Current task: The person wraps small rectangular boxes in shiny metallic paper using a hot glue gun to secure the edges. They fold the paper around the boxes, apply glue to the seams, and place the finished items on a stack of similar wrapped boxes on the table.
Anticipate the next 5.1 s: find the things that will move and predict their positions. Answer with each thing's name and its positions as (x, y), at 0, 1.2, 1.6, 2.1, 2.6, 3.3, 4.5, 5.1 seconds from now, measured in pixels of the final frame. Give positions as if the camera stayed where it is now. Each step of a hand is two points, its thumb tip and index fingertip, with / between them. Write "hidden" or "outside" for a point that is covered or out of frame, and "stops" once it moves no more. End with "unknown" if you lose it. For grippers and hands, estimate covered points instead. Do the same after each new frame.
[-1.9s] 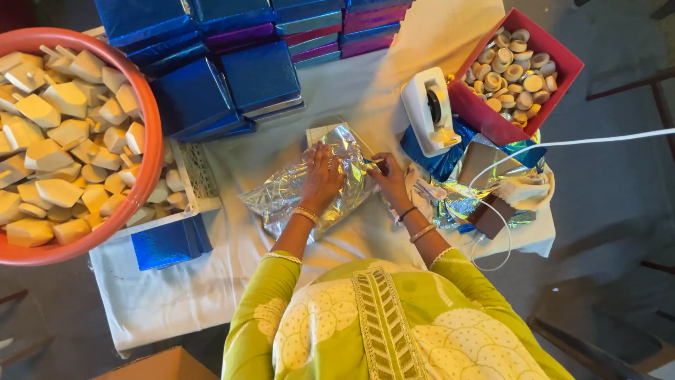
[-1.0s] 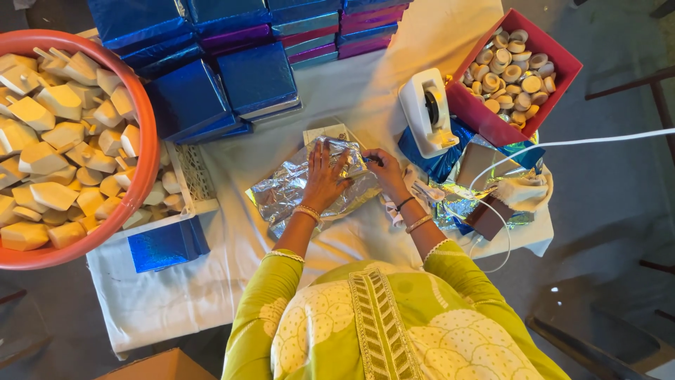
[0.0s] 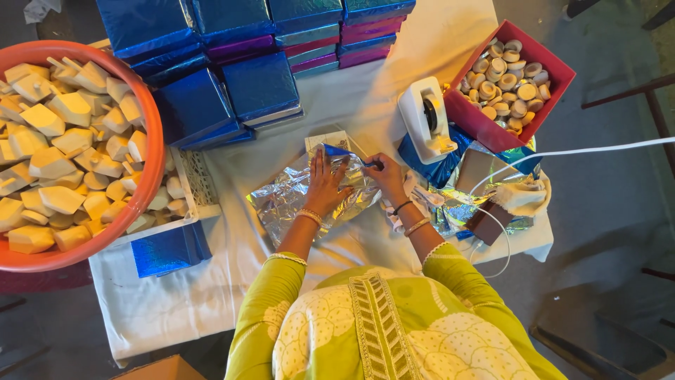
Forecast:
blue and silver metallic wrapping sheet: (313, 193) (314, 193) (313, 192) (316, 192) (319, 192) (328, 189) (316, 195) (311, 191)
small white cardboard box: (328, 150) (328, 150) (328, 150) (328, 150) (328, 150) (328, 150) (355, 148) (390, 169)
left hand: (353, 189)/(348, 156) (355, 186)/(350, 156) (353, 188)/(349, 158) (355, 188)/(349, 161) (355, 188)/(350, 160) (333, 183)/(319, 158) (329, 195)/(329, 170) (338, 185)/(318, 151)
right hand: (362, 170)/(367, 162) (370, 160)/(372, 157) (368, 157)/(372, 155) (371, 158)/(372, 158) (365, 152)/(367, 155) (367, 150)/(374, 159) (362, 144)/(366, 135) (409, 163)/(409, 147)

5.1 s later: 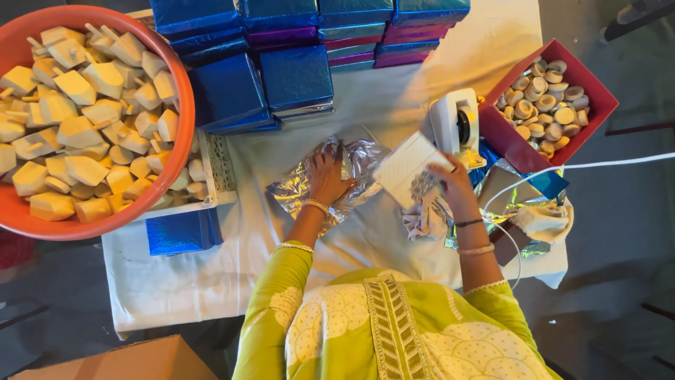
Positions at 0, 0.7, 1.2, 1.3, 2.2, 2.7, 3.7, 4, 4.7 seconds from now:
blue and silver metallic wrapping sheet: (327, 184) (333, 183) (340, 188) (344, 189) (348, 201) (347, 194) (346, 192) (343, 195) (339, 193)
small white cardboard box: (412, 172) (399, 222) (399, 222) (399, 222) (399, 222) (399, 222) (410, 214) (406, 190) (342, 161)
left hand: (355, 181)/(340, 144) (323, 185)/(310, 168) (308, 214)/(312, 196) (303, 209)/(313, 203) (332, 194)/(331, 188) (358, 210)/(354, 188) (360, 206)/(373, 162) (362, 202)/(374, 164) (358, 210)/(363, 196)
right hand: (430, 169)/(432, 152) (380, 196)/(368, 166) (364, 174)/(361, 163) (369, 161)/(366, 158) (376, 176)/(379, 165) (382, 151)/(384, 152) (405, 219)/(414, 209) (406, 193)/(414, 177) (343, 168)/(346, 144)

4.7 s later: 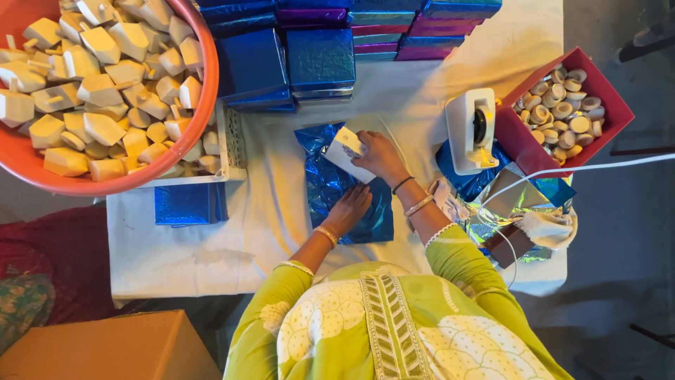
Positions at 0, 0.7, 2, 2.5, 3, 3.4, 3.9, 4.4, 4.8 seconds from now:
blue and silver metallic wrapping sheet: (344, 188) (343, 187) (345, 188) (343, 189) (336, 171) (337, 166) (335, 168) (368, 184) (339, 177)
small white cardboard box: (352, 154) (349, 183) (347, 184) (347, 184) (347, 184) (347, 178) (344, 185) hidden hidden
left hand: (361, 207)/(368, 193) (344, 227)/(346, 221) (321, 208)/(314, 198) (316, 238)/(329, 222) (308, 190)/(302, 194) (350, 202)/(357, 189) (361, 206)/(365, 196) (369, 206)/(376, 195) (343, 202)/(348, 185)
right hand: (351, 163)/(356, 139) (355, 202)/(339, 185) (376, 183)/(380, 175) (386, 227)/(374, 210) (375, 174)/(383, 179) (378, 173)/(382, 178) (355, 149)/(350, 135) (394, 175)/(385, 172) (364, 186)/(356, 182)

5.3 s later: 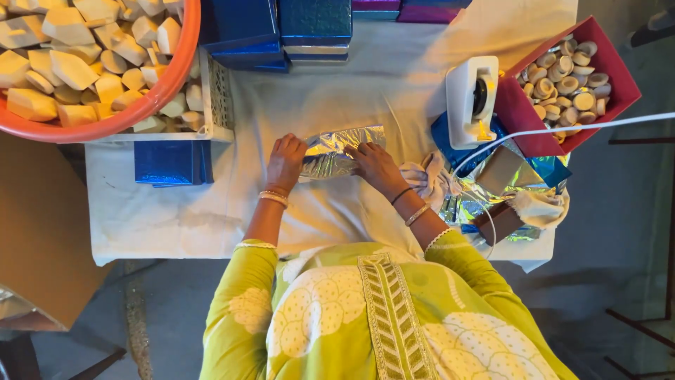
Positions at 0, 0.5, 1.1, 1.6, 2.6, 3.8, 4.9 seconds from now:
blue and silver metallic wrapping sheet: (340, 151) (337, 146) (343, 146) (355, 134) (351, 127) (344, 120) (339, 120)
left hand: (300, 153)/(303, 145) (337, 179)/(339, 152) (298, 149)/(298, 131) (307, 116)/(309, 110) (341, 142)/(348, 127) (343, 144)/(352, 125) (334, 145)/(334, 144)
right hand: (353, 174)/(346, 148) (351, 170)/(349, 155) (354, 169)/(343, 148) (361, 152)/(355, 134) (360, 163)/(353, 150) (377, 122)/(384, 111) (357, 142)/(356, 118)

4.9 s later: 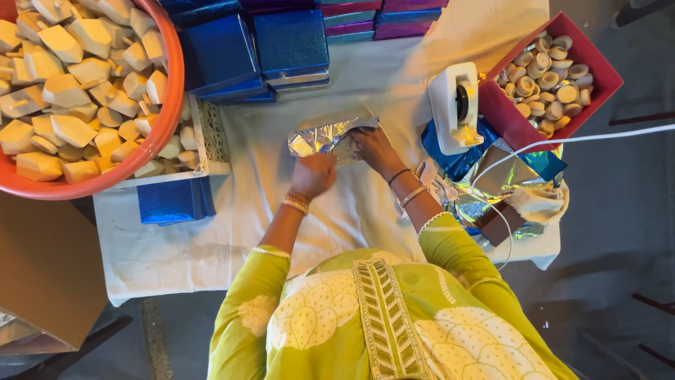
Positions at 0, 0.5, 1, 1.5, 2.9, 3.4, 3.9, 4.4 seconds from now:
blue and silver metallic wrapping sheet: (332, 138) (337, 132) (333, 119) (337, 119) (340, 149) (346, 144) (341, 134) (340, 140)
small white cardboard box: hidden (340, 138) (340, 138) (342, 138) (339, 147) (343, 146) (347, 144) (348, 150)
left hand: (330, 163)/(331, 162) (322, 148)/(315, 141) (316, 138)/(310, 137) (309, 146)/(307, 138) (355, 166)/(364, 139) (353, 164)/(367, 136) (354, 165)/(369, 138) (354, 169)/(368, 144)
right hand: (353, 157)/(349, 134) (357, 151)/(356, 129) (355, 139)/(357, 132) (355, 139)/(362, 129) (352, 124)/(340, 114) (391, 128)/(389, 116) (474, 217)/(475, 211) (497, 153)/(496, 147)

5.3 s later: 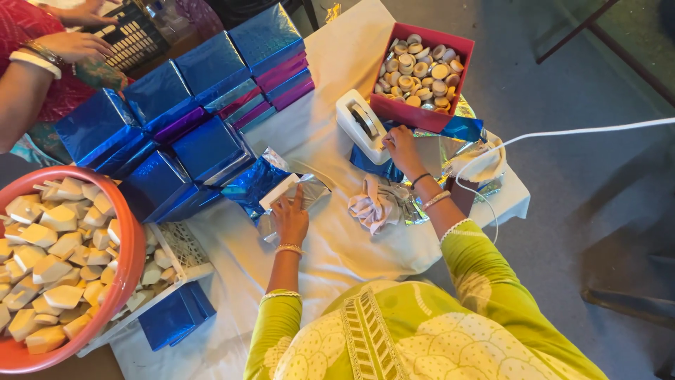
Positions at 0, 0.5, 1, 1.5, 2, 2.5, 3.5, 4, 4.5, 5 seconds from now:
blue and silver metallic wrapping sheet: (274, 192) (273, 191) (274, 191) (276, 188) (276, 191) (276, 191) (278, 189) (279, 191) (285, 187) (284, 181)
left hand: (301, 211)/(300, 183) (299, 211)/(298, 183) (302, 210)/(287, 186) (307, 213)/(288, 194) (307, 212)/(291, 195) (308, 213)/(296, 193) (310, 214)/(304, 196) (309, 213)/(303, 193) (309, 212)/(304, 192) (273, 178)/(267, 161)
right hand: (384, 141)/(386, 140) (389, 145)/(398, 140) (384, 183)/(386, 182) (300, 191)/(297, 189) (295, 188)/(297, 187) (294, 174)/(294, 174) (289, 188)/(290, 187) (299, 189)/(296, 171) (306, 161)/(304, 157) (310, 200)/(299, 191)

